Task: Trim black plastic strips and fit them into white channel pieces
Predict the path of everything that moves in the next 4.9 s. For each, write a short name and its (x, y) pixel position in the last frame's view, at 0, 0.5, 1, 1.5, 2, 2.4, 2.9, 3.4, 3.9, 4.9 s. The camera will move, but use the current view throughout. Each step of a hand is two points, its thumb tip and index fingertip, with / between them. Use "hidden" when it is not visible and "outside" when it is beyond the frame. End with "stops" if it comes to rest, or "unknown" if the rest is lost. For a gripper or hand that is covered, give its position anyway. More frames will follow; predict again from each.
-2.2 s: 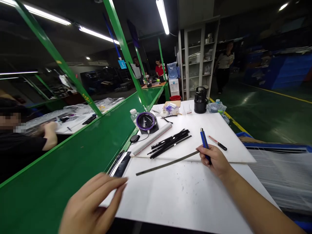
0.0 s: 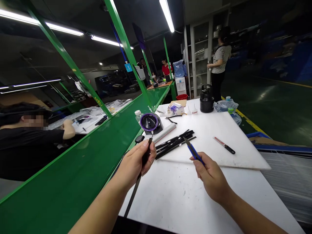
blue utility knife: (195, 155) (198, 212) (177, 229) (173, 230) (173, 230) (174, 231) (173, 231) (174, 233) outside (169, 230)
thin black plastic strip: (139, 177) (150, 215) outside outside outside outside outside outside outside (162, 227)
right hand: (194, 160)/(190, 162) (202, 215)/(190, 200) outside/(178, 227) outside/(176, 231) outside/(176, 230) outside/(177, 231) outside/(178, 231) outside/(177, 233) outside/(177, 227) outside/(172, 231)

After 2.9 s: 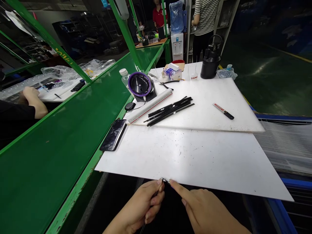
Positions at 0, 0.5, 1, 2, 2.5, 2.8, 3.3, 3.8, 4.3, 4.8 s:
blue utility knife: (168, 183) (168, 183) (178, 190) (163, 182) (163, 182) (164, 182) (164, 182) (164, 182) (174, 186) (164, 182)
thin black plastic strip: (153, 203) (152, 204) (142, 204) (158, 181) (158, 181) (158, 182) (159, 181) (159, 181) (145, 199) (151, 196)
left hand: (162, 179)/(161, 193) (163, 179)/(161, 192) (150, 182)/(157, 192) (158, 178)/(156, 192) (158, 178)/(156, 192) (159, 179)/(156, 193) (158, 179)/(155, 192) (160, 179)/(156, 192) (155, 185)/(163, 194) (157, 181)/(158, 194)
right hand: (187, 203)/(172, 182) (189, 208)/(171, 184) (188, 201)/(172, 180) (184, 207)/(166, 182) (186, 208)/(167, 182) (186, 208)/(167, 182) (190, 211)/(168, 183) (188, 211)/(166, 184) (188, 203)/(173, 180) (183, 200)/(166, 180)

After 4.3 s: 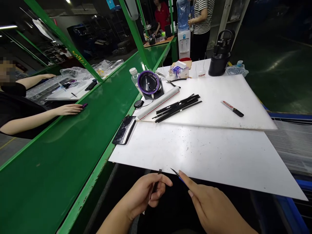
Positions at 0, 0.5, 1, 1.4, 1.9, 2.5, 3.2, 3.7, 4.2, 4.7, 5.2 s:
blue utility knife: (181, 178) (172, 173) (171, 174) (171, 174) (171, 173) (173, 174) (173, 174) (170, 173) stops
thin black plastic strip: (155, 187) (160, 185) (166, 174) (167, 174) (167, 174) (168, 174) (163, 178) (166, 174) stops
left hand: (164, 176)/(170, 185) (165, 173)/(166, 184) (167, 173)/(166, 183) (168, 173)/(167, 183) (169, 173)/(166, 183) (169, 173)/(166, 182) (165, 174)/(163, 182) stops
right hand: (195, 194)/(180, 173) (190, 191)/(174, 172) (191, 193)/(174, 173) (195, 197)/(175, 173) (195, 196)/(175, 173) (199, 204)/(175, 175) (194, 196)/(175, 173) (195, 200)/(173, 173) (194, 202)/(173, 174) (196, 203)/(173, 174) (192, 201)/(173, 174)

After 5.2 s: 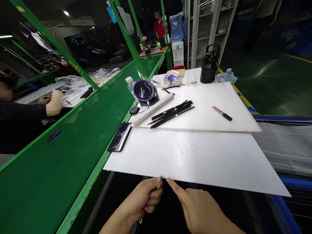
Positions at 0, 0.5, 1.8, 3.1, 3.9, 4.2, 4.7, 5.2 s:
blue utility knife: (166, 180) (175, 189) (169, 139) (159, 180) (160, 180) (172, 189) (161, 181) (160, 181)
thin black plastic strip: (160, 181) (146, 205) (143, 181) (142, 205) (134, 215) (132, 217) (134, 219) (135, 218)
left hand: (161, 179)/(157, 189) (157, 179)/(152, 189) (146, 164)/(151, 174) (153, 173)/(152, 189) stops
right hand: (188, 206)/(169, 180) (183, 197)/(170, 180) (191, 156)/(171, 140) (176, 198)/(161, 179) (177, 201)/(161, 179) (180, 202)/(161, 180) (177, 201)/(162, 178) (180, 207)/(161, 179)

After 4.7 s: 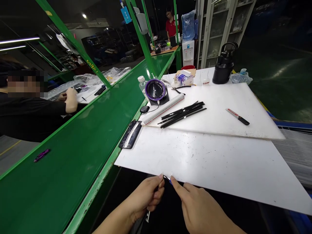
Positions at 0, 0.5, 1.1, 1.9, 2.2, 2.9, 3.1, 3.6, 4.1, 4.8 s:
blue utility knife: (170, 181) (169, 181) (169, 181) (169, 181) (179, 191) (201, 129) (199, 138) (196, 134) stops
thin black plastic strip: (144, 216) (145, 216) (143, 216) (147, 210) (148, 210) (146, 183) (138, 139) (164, 124) (163, 125) (173, 127)
left hand: (164, 173)/(160, 187) (163, 172)/(161, 187) (164, 172)/(160, 186) (164, 173)/(162, 187) (164, 172)/(162, 187) (157, 148)/(162, 149) (174, 118)/(174, 113) (194, 121)/(192, 114) (193, 121)/(192, 111) (193, 123)/(197, 112)
right hand: (187, 203)/(171, 178) (190, 210)/(171, 180) (189, 207)/(171, 179) (188, 207)/(171, 180) (190, 211)/(171, 183) (212, 136)/(195, 126) (203, 138)/(190, 134) (205, 125)/(200, 121) (202, 125)/(197, 117) (210, 117)/(210, 118)

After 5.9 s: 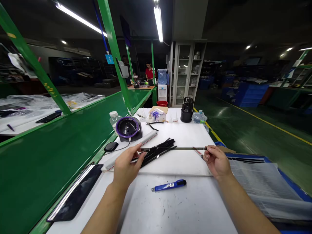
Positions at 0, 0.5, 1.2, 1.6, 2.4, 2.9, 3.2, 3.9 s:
thin black plastic strip: (173, 149) (179, 152) (180, 146) (183, 149) (189, 149) (191, 150) (187, 157) (191, 153)
white channel piece with red stripe: (132, 148) (132, 148) (132, 148) (132, 148) (132, 147) (136, 142) (158, 134) (184, 150)
left hand: (143, 153)/(142, 144) (146, 157)/(150, 149) (149, 158)/(151, 152) (151, 160)/(154, 154) (126, 148)/(120, 145) (123, 151)/(119, 148) (140, 152)/(140, 143) (162, 173)/(165, 154)
right hand: (208, 145)/(208, 149) (212, 150)/(211, 148) (197, 151)/(194, 148) (194, 152)/(192, 150) (199, 148)/(200, 149) stops

